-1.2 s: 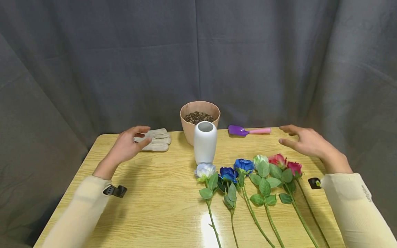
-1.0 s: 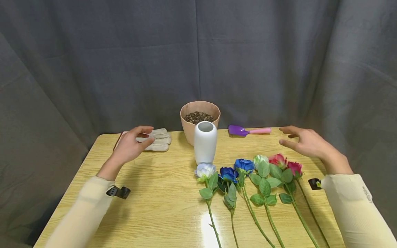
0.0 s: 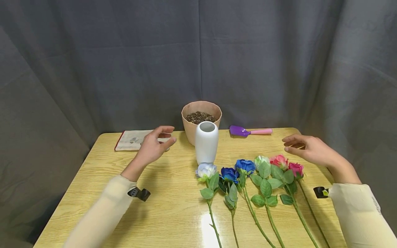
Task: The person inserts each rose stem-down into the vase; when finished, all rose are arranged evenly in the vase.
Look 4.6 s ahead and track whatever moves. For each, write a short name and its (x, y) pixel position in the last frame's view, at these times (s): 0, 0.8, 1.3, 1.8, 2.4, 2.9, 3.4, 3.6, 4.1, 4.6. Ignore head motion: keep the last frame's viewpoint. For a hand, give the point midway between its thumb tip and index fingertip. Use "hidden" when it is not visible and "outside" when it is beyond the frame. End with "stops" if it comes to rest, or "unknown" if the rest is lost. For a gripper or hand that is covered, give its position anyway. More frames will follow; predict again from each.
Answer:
left hand: (178, 133) (190, 134) (195, 133) (199, 132) stops
right hand: (279, 145) (282, 151) (285, 156) (288, 163) (292, 171) (295, 174) (298, 182) (299, 185) (301, 190) (304, 195)

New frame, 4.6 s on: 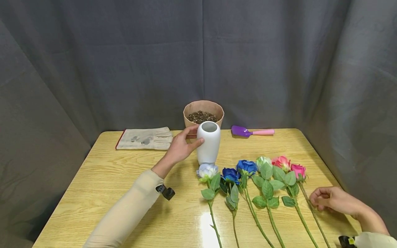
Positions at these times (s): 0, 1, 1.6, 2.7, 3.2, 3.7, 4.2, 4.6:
magenta rose with bare stem: (299, 172) (299, 172) (303, 171) (305, 148) (302, 137) (299, 127) (295, 119) (293, 113)
right hand: (307, 197) (302, 199) (305, 197) (300, 174) (293, 164) (286, 155) (277, 147) (271, 139)

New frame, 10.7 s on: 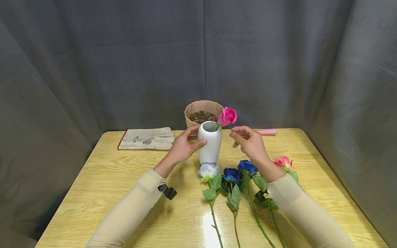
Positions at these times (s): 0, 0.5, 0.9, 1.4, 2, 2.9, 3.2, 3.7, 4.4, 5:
right hand: (230, 131) (239, 136) (247, 141) (257, 145) (268, 155) (288, 170) (291, 175) (297, 185) (299, 198) (297, 203)

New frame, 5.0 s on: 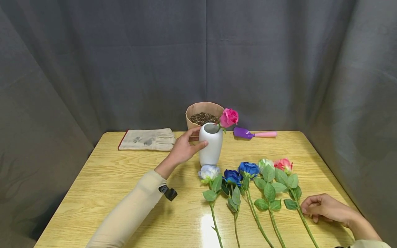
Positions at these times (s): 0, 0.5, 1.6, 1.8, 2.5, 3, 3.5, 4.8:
coral pink rose with leafy stem: (292, 189) (291, 189) (296, 182) (297, 179) (295, 160) (288, 145) (282, 134) (290, 108)
right hand: (297, 205) (295, 208) (299, 198) (299, 193) (292, 177) (282, 163) (274, 152) (268, 125)

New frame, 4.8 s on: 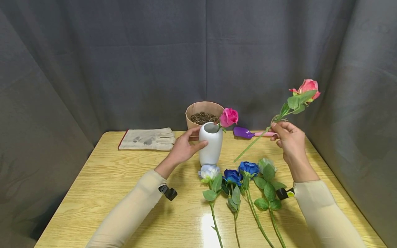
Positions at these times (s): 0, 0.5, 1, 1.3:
coral pink rose with leafy stem: (290, 107) (297, 101) (303, 97) (301, 93)
right hand: (268, 124) (271, 115) (272, 108) (269, 106)

